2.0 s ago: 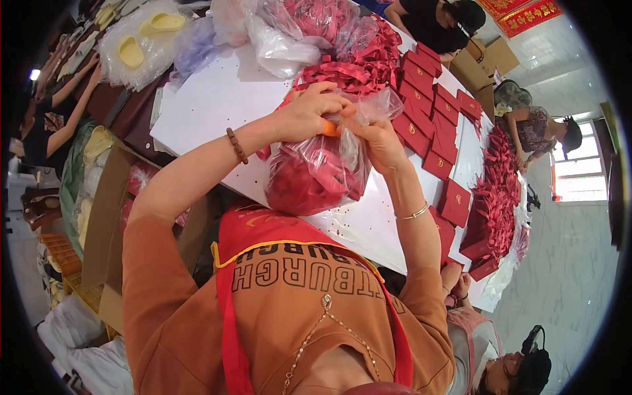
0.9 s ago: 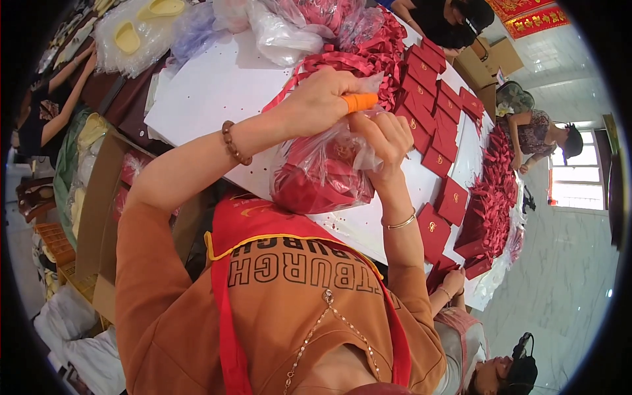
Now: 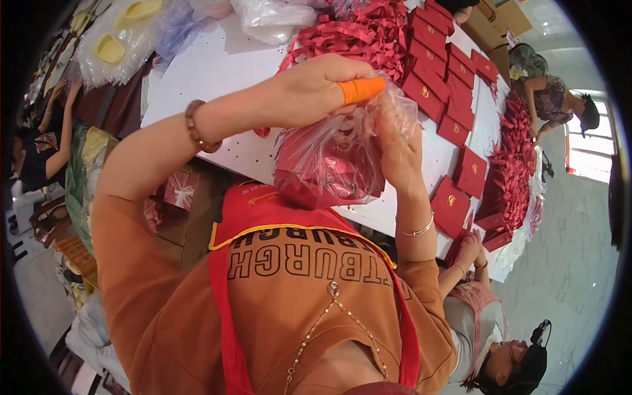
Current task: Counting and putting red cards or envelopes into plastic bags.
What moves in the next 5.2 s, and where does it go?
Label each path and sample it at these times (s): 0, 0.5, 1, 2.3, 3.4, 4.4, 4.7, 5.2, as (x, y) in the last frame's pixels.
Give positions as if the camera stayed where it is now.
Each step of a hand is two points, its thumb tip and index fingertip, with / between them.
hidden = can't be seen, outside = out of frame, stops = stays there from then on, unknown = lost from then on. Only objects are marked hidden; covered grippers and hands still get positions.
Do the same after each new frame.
clear plastic bag of red envelopes: (329, 161) (329, 115) (322, 106) (335, 144) (337, 175) (334, 164) (330, 162) (325, 170)
left hand: (380, 86)/(368, 105) (310, 123)/(298, 128) (271, 109)/(267, 121) (291, 63)/(294, 51) (379, 119)/(365, 114) (362, 101)/(346, 107) (386, 126)/(369, 139) (374, 149)/(364, 152)
right hand: (382, 107)/(362, 112) (365, 156)/(356, 155) (368, 154)/(359, 157) (411, 111)/(405, 133) (402, 185)/(394, 190) (404, 169)/(395, 177) (404, 172)/(393, 180) (393, 191)/(380, 195)

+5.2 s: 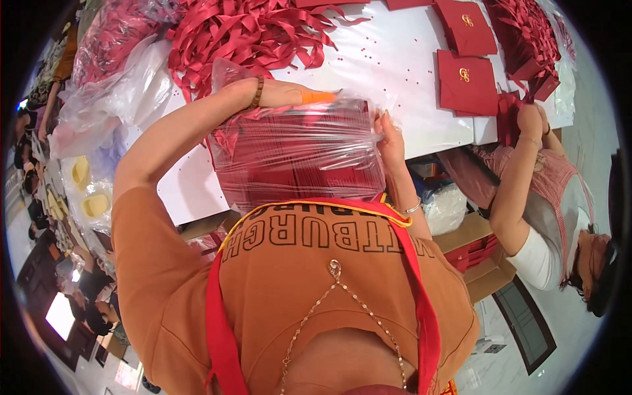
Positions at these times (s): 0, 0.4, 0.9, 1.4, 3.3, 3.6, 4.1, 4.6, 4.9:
clear plastic bag of red envelopes: (298, 153) (303, 155) (300, 141) (314, 125) (313, 142) (307, 140) (296, 143) (291, 154) (275, 144)
left hand: (322, 100)/(323, 101) (357, 85)/(372, 92) (267, 61)/(276, 79) (261, 75)/(272, 61) (287, 159)/(285, 99) (298, 150)/(285, 96) (292, 94)/(291, 85) (319, 105)/(308, 87) (356, 188)/(368, 153)
right hand: (387, 113)/(375, 126) (385, 116)/(373, 132) (387, 105)/(369, 111) (381, 61)/(366, 68) (379, 72)/(364, 91) (377, 75)/(362, 92) (365, 78)/(351, 95) (359, 88)/(350, 107) (359, 91)/(347, 106)

